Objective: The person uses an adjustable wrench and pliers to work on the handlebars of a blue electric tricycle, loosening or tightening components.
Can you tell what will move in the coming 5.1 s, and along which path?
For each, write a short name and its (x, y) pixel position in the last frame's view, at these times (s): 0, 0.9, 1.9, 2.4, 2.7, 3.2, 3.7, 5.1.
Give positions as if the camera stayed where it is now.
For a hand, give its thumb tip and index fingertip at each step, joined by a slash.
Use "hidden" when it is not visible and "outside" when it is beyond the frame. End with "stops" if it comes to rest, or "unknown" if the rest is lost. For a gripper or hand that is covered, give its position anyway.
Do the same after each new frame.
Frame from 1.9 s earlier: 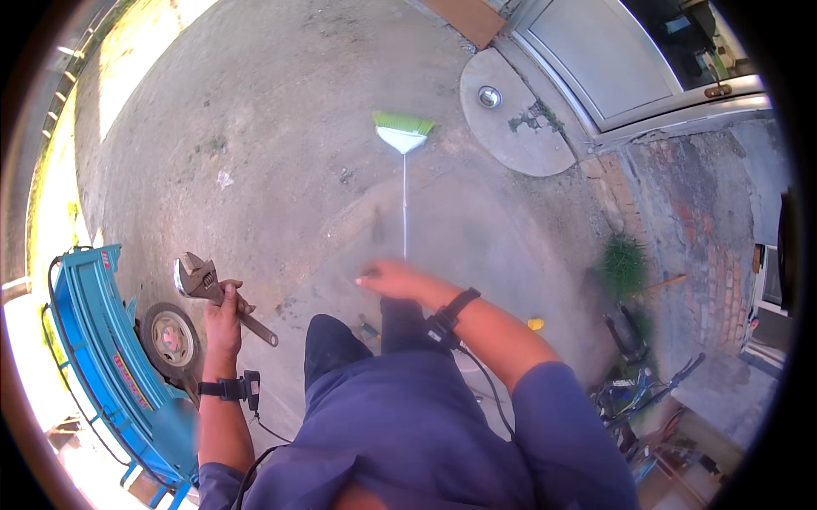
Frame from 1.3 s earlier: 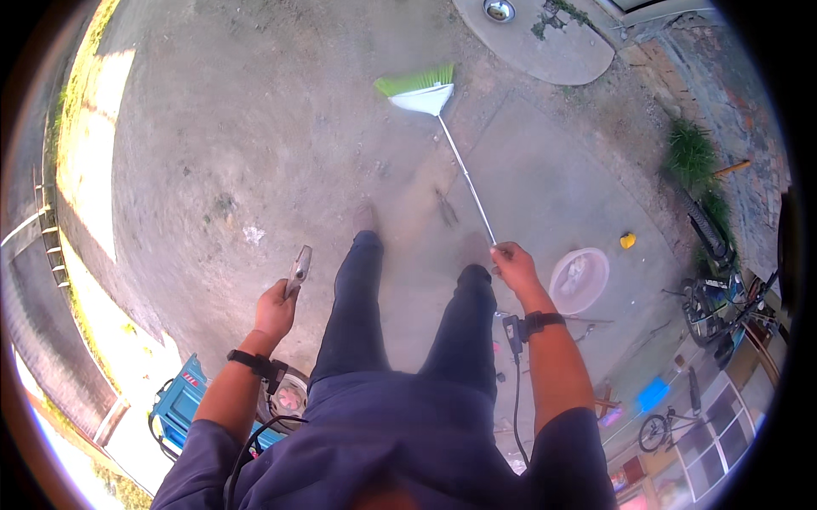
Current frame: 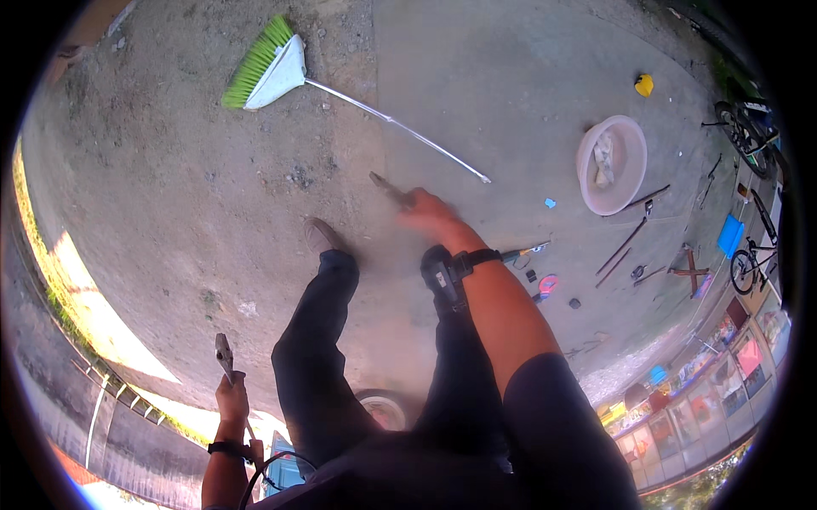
large steel adjustable wrench: (227, 363) (366, 398) (628, 406) (635, 436) (622, 449) (603, 451) (582, 455) (585, 455)
rusty metal pliers: (393, 193) (490, 433) (515, 459) (552, 458) (567, 455) (572, 455) stops
left hand: (238, 376)/(243, 378) (373, 426)/(323, 391) (622, 415)/(624, 406) (631, 441)/(632, 433) (619, 453)/(620, 446) (604, 452)/(604, 449) (586, 455)/(583, 453) (585, 457)/(586, 453)
right hand: (400, 216)/(412, 200) (467, 443)/(473, 431) (516, 464)/(516, 455) (555, 463)/(554, 454) (568, 460)/(568, 453) (575, 459)/(574, 454) stops

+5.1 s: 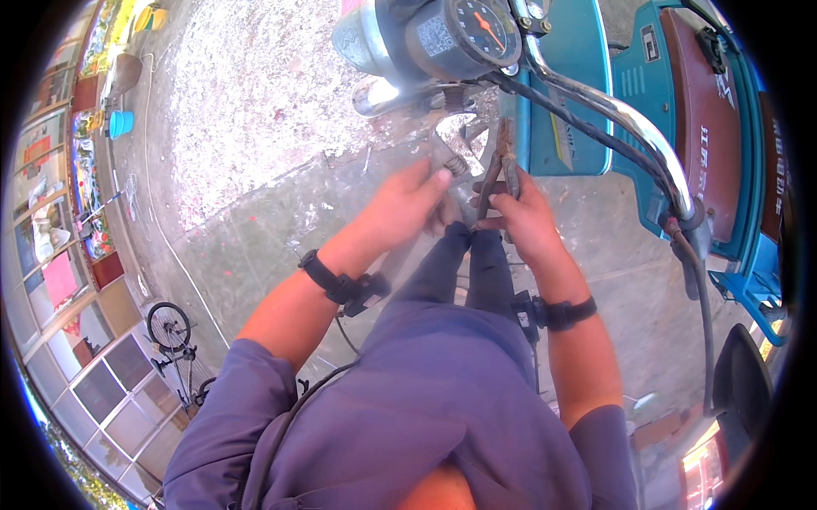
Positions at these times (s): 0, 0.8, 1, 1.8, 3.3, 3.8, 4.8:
large steel adjustable wrench: (447, 172) (482, 205) (481, 210) (485, 209) (467, 250) (477, 252) (470, 254)
rusty metal pliers: (498, 172) (503, 233) hidden hidden (439, 193) (442, 191) (424, 196)
left hand: (446, 173)/(448, 187) (474, 221)/(464, 185) (477, 226)/(465, 192) (476, 248)/(464, 243) (396, 138)/(432, 141) (462, 261)/(487, 184) (443, 258)/(475, 193)
right hand: (497, 195)/(497, 165) (503, 203)/(490, 188) (493, 207)/(491, 184) (497, 195)/(493, 181) (476, 247)/(469, 216) (486, 254)/(464, 239) (474, 256)/(454, 246)

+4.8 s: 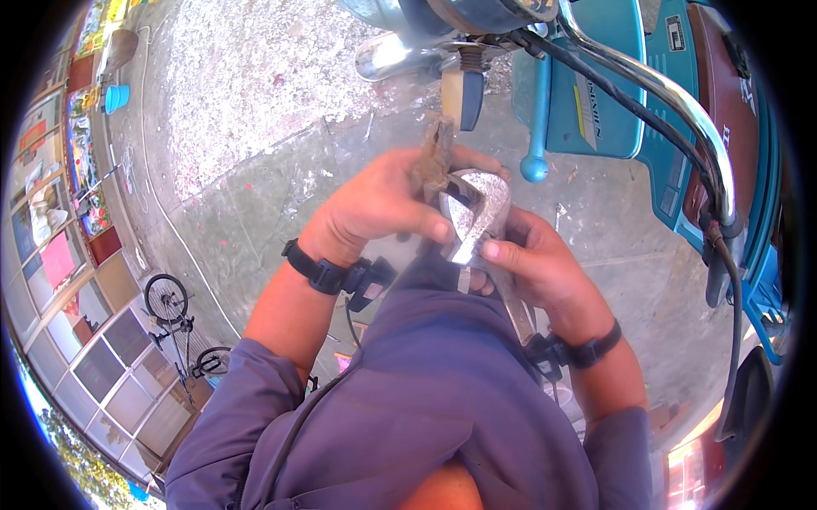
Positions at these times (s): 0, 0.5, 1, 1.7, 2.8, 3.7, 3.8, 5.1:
large steel adjustable wrench: (483, 237) (484, 246) (516, 223) (527, 149) (522, 161) (519, 166) (519, 166) (530, 162)
rusty metal pliers: (433, 166) (439, 172) (426, 159) (420, 176) (395, 222) (401, 196) (402, 196) (408, 144)
left hand: (453, 242)/(492, 166) (459, 250)/(496, 177) (460, 194)/(474, 147) (453, 193)/(456, 168) (408, 224)/(418, 205) (405, 233)/(416, 206) (405, 231)/(417, 205) (392, 181)/(408, 161)
right hand: (488, 240)/(464, 225) (492, 247)/(466, 233) (530, 201)/(502, 187) (540, 98)/(534, 92) (528, 97)/(531, 88) (526, 94)/(527, 90) (526, 94)/(526, 90) (536, 94)/(540, 99)

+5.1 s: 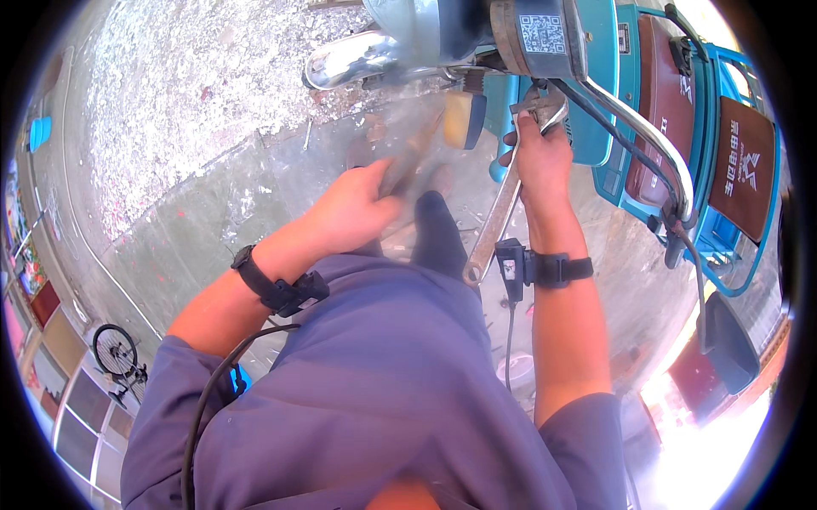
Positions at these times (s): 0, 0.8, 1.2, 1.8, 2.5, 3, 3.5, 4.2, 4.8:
large steel adjustable wrench: (514, 172) (511, 178) (511, 178) (510, 179) (512, 180) (515, 182) (531, 197) (524, 194) (522, 178)
rusty metal pliers: (406, 162) (489, 116) (479, 112) (483, 104) (485, 109) (482, 110) (479, 128) (472, 157) (460, 145)
left hand: (397, 202)/(403, 178) (468, 156)/(475, 110) (468, 143)/(468, 106) (476, 138)/(478, 112) (467, 134)/(482, 106) (470, 135)/(482, 104) (457, 156)/(472, 124) (452, 189)/(464, 153) (445, 176)/(454, 138)
right hand: (523, 113)/(520, 115) (521, 116)/(519, 119) (519, 114)/(518, 122) (524, 116)/(520, 128) (522, 117)/(520, 127) (523, 118)/(521, 131) (532, 164)/(532, 162) (526, 151)/(522, 157) (527, 123)/(524, 129)

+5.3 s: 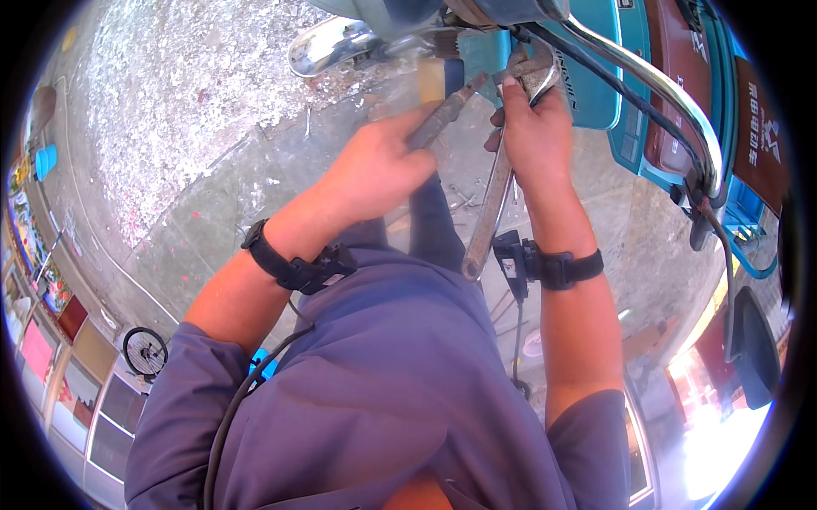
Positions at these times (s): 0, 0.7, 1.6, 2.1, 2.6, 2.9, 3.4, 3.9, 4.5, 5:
rusty metal pliers: (443, 115) (430, 104) (440, 104) (464, 51) (468, 61) stops
left hand: (428, 153)/(443, 106) (416, 142)/(425, 96) (433, 141)/(440, 100) (441, 79)/(463, 50) (444, 86)/(464, 63) (438, 91)/(463, 64) (435, 92)/(460, 66) (443, 94)/(465, 66) (445, 95)/(466, 68) (443, 88)/(464, 65)

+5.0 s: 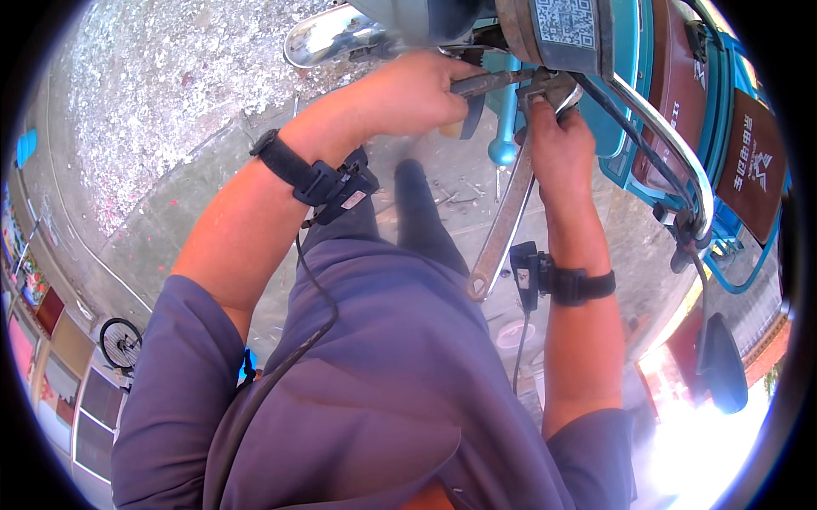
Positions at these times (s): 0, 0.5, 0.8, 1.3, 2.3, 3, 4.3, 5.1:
large steel adjustable wrench: (523, 168) (516, 164) (516, 160) (510, 155) (486, 148) (485, 147) (484, 142) (477, 127)
rusty metal pliers: (484, 83) (483, 80) (479, 81) (478, 85) (409, 118) (439, 68) (451, 73) (454, 77)
left hand: (463, 106)/(482, 82) (464, 106)/(480, 84) (460, 109)/(476, 79) (461, 117)/(473, 83) (396, 176)/(404, 129) (416, 118)/(428, 91) (461, 122)/(437, 72) (461, 118)/(439, 81)
right hand: (538, 98)/(532, 113) (533, 88)/(530, 105) (533, 87)/(533, 104) (528, 88)/(532, 101) (519, 83)/(523, 91) (517, 86)/(518, 91) (500, 109)/(506, 107) (472, 127)/(478, 115)

